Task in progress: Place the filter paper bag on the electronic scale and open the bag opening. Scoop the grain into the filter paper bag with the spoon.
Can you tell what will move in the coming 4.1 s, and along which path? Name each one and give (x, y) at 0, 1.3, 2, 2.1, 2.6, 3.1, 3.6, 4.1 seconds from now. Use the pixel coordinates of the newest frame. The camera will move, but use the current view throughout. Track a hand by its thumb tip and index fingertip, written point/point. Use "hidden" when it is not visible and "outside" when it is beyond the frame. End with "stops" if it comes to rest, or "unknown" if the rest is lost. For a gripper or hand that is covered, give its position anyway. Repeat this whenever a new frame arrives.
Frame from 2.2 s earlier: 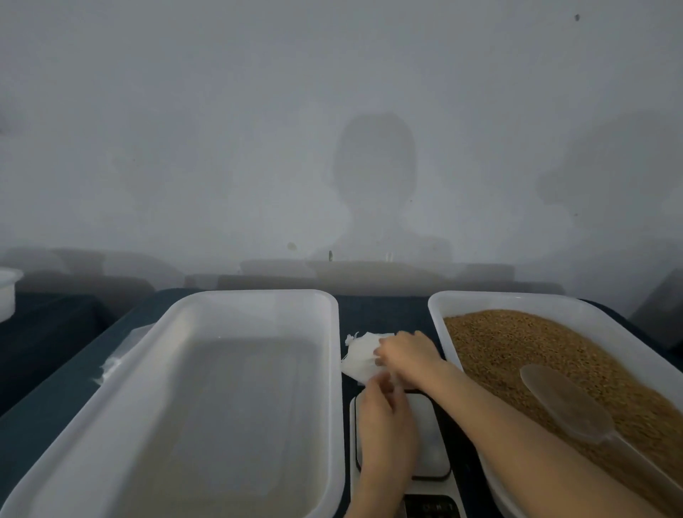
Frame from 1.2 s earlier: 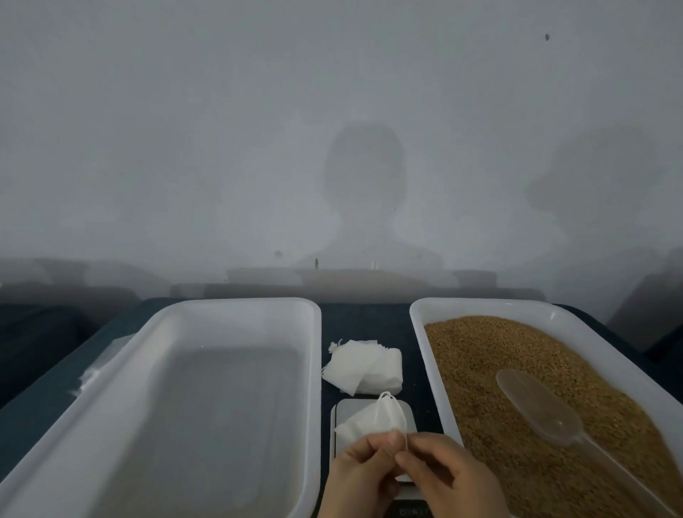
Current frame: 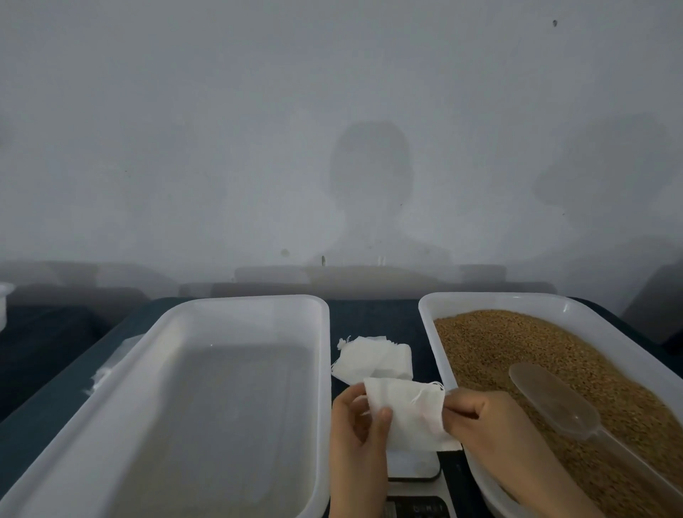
white filter paper bag: (410, 414) (398, 412) (392, 408) (389, 405) (389, 400) (395, 403) stops
clear plastic scoop: (570, 413) (569, 414) (534, 389) (514, 382) (505, 374) (528, 375) (473, 382) (464, 379)
left hand: (388, 404)/(373, 383) (427, 427)/(399, 375) (415, 415)/(386, 372) (416, 415)/(386, 374) (416, 414)/(385, 369) (421, 420)/(391, 371) (426, 423)/(394, 369) (423, 417)/(400, 370)
right hand: (424, 410)/(413, 413) (598, 455)/(612, 425) (537, 392)/(543, 390) (519, 387)/(523, 382) (526, 387)/(521, 384) (555, 393)/(545, 373) (504, 386)/(489, 367) (486, 372)/(472, 356)

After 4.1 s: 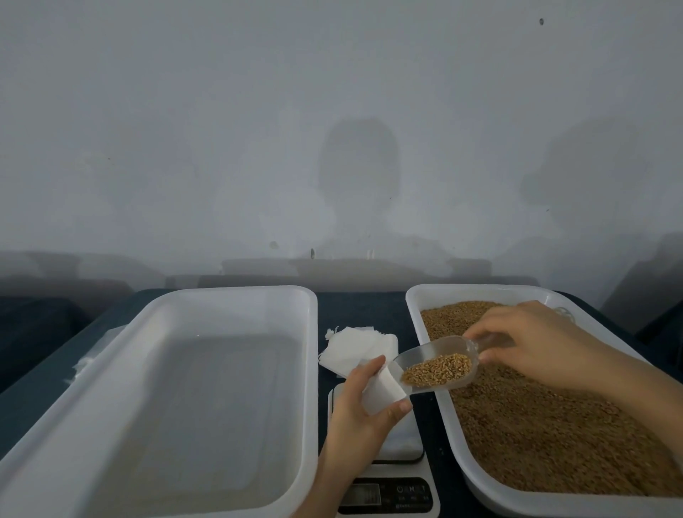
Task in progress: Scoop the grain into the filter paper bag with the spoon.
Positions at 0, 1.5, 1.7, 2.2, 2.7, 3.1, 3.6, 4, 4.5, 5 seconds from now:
clear plastic scoop: (446, 362) (397, 346) (398, 349) (548, 376) (522, 411) (521, 416) (536, 403) (506, 369) (443, 351) (432, 350)
left hand: (407, 401)/(386, 356) (405, 395)/(371, 354) (403, 391)/(375, 355) (403, 393)/(375, 355) (406, 391)/(374, 347) (406, 391)/(371, 345) (404, 395)/(372, 351) (405, 394)/(379, 355) (407, 394)/(379, 353) (411, 390)/(386, 351)
right hand: (469, 357)/(455, 341) (422, 313)/(405, 322) (428, 312)/(408, 322) (591, 396)/(566, 366) (566, 442)/(545, 409) (551, 426)/(533, 401) (583, 426)/(565, 397) (542, 379)/(524, 356) (471, 343)/(456, 324) (452, 328)/(434, 313)

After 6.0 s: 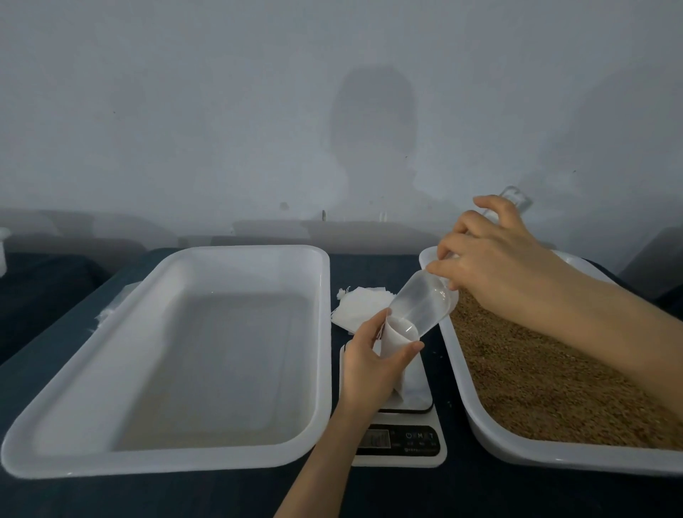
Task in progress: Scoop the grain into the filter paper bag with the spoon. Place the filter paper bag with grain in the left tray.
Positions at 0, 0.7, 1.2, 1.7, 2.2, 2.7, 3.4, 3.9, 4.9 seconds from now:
white filter paper bag: (398, 344) (397, 344) (398, 343) (394, 346) (395, 346) (395, 345) (396, 352) (397, 353) (395, 364)
clear plastic scoop: (427, 298) (453, 261) (532, 339) (522, 358) (528, 366) (527, 364) (534, 365) stops
left hand: (418, 341)/(387, 305) (419, 341)/(391, 305) (419, 341)/(392, 304) (417, 343)/(389, 306) (419, 343)/(394, 306) (408, 335)/(393, 308) (379, 333)/(381, 310) (367, 323)/(372, 325) (367, 331)/(369, 333)
right hand: (474, 274)/(451, 271) (497, 257)/(480, 233) (554, 336)/(539, 313) (549, 356)/(535, 333) (557, 373)/(545, 351) (548, 362)/(549, 337) (404, 340)/(405, 338) (412, 332)/(411, 329) (418, 340)/(413, 335)

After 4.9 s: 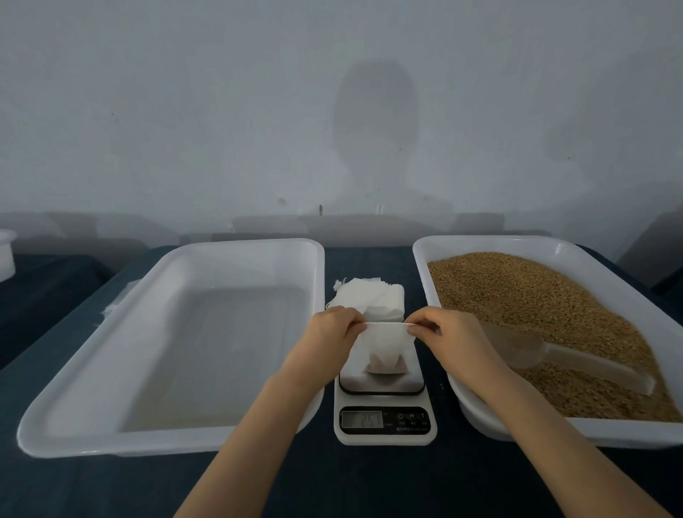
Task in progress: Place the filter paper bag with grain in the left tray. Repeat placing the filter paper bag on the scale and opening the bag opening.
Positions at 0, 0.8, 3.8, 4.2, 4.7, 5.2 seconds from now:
white filter paper bag: (386, 348) (388, 348) (116, 416) (119, 403) stops
white filter paper bag: hidden hidden (361, 294) (384, 267) (407, 316) (399, 279)
white filter paper bag: hidden hidden hidden (363, 285) (398, 324) (369, 343)
left hand: (359, 317)/(361, 320) (378, 338)/(370, 311) (99, 392)/(86, 365) (191, 308)/(173, 290) (400, 310)/(406, 316) (347, 304)/(343, 293)
right hand: (409, 325)/(404, 321) (407, 324)/(403, 320) (358, 278)/(358, 280) (396, 268)/(384, 270) (414, 311)/(396, 313) (420, 275)/(409, 275)

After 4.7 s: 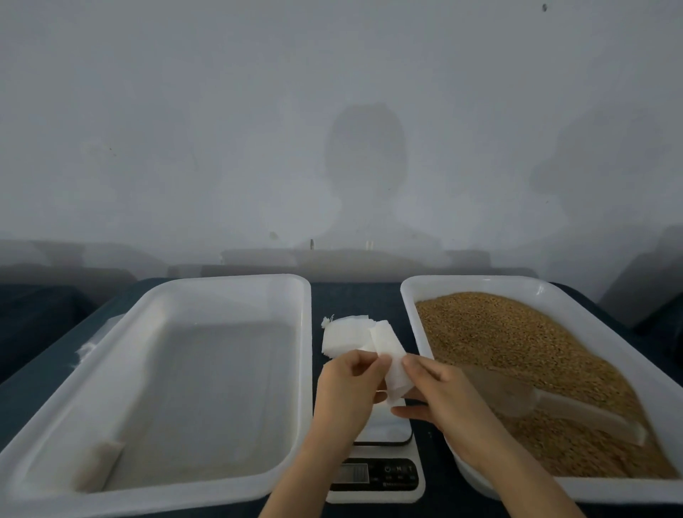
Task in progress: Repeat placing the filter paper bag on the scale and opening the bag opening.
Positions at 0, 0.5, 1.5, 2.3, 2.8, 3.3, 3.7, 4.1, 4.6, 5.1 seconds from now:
clear plastic scoop: (510, 395) (510, 395) (510, 395) (510, 395) (510, 395) (510, 395) (510, 395) (510, 395) (508, 394) (520, 377)
white filter paper bag: (393, 363) (385, 322) (458, 331) (376, 350) (364, 353) (374, 365) (393, 378) (402, 401) (376, 382) (373, 381)
white filter paper bag: (384, 368) (356, 387) (359, 319) (349, 324) stops
left hand: (386, 357)/(392, 362) (334, 346)/(331, 334) (349, 298)/(362, 295) (380, 356)/(390, 357) (387, 369)/(396, 373) (386, 384)/(382, 391) (415, 413)/(397, 395) (431, 418)/(415, 365) (405, 391)/(383, 357) (395, 393)/(374, 352)
right hand: (400, 358)/(383, 359) (406, 319)/(395, 318) (477, 335)/(473, 337) (390, 357)/(371, 361) (379, 373)/(377, 359) (397, 384)/(387, 378) (403, 378)/(408, 404) (403, 388)/(402, 408) (544, 400)/(544, 373) (552, 391)/(545, 378)

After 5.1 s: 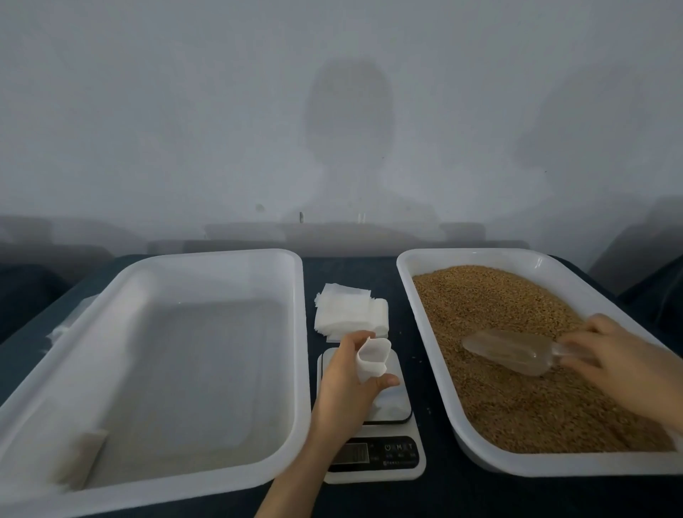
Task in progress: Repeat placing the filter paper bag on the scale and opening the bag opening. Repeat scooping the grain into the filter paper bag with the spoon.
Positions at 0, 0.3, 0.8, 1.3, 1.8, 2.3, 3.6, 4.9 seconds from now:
clear plastic scoop: (523, 352) (482, 343) (490, 335) (496, 329) (448, 331) (435, 319) (546, 339) (518, 355)
white filter paper bag: (372, 361) (376, 360) (379, 356) (379, 356) (385, 354) (384, 349) (364, 347) (370, 348)
left hand: (396, 373)/(373, 331) (396, 368)/(376, 324) (399, 364)/(379, 325) (401, 365)/(377, 320) (409, 364)/(390, 332) (417, 351)/(394, 329) (391, 341)/(369, 328) (395, 346)/(373, 326)
right hand: (554, 365)/(547, 353) (508, 352)/(504, 345) (522, 355)/(518, 344) (542, 348)/(528, 328) (488, 330)/(471, 314) (457, 292)/(446, 287) (571, 330)/(564, 319) (551, 363)/(537, 347)

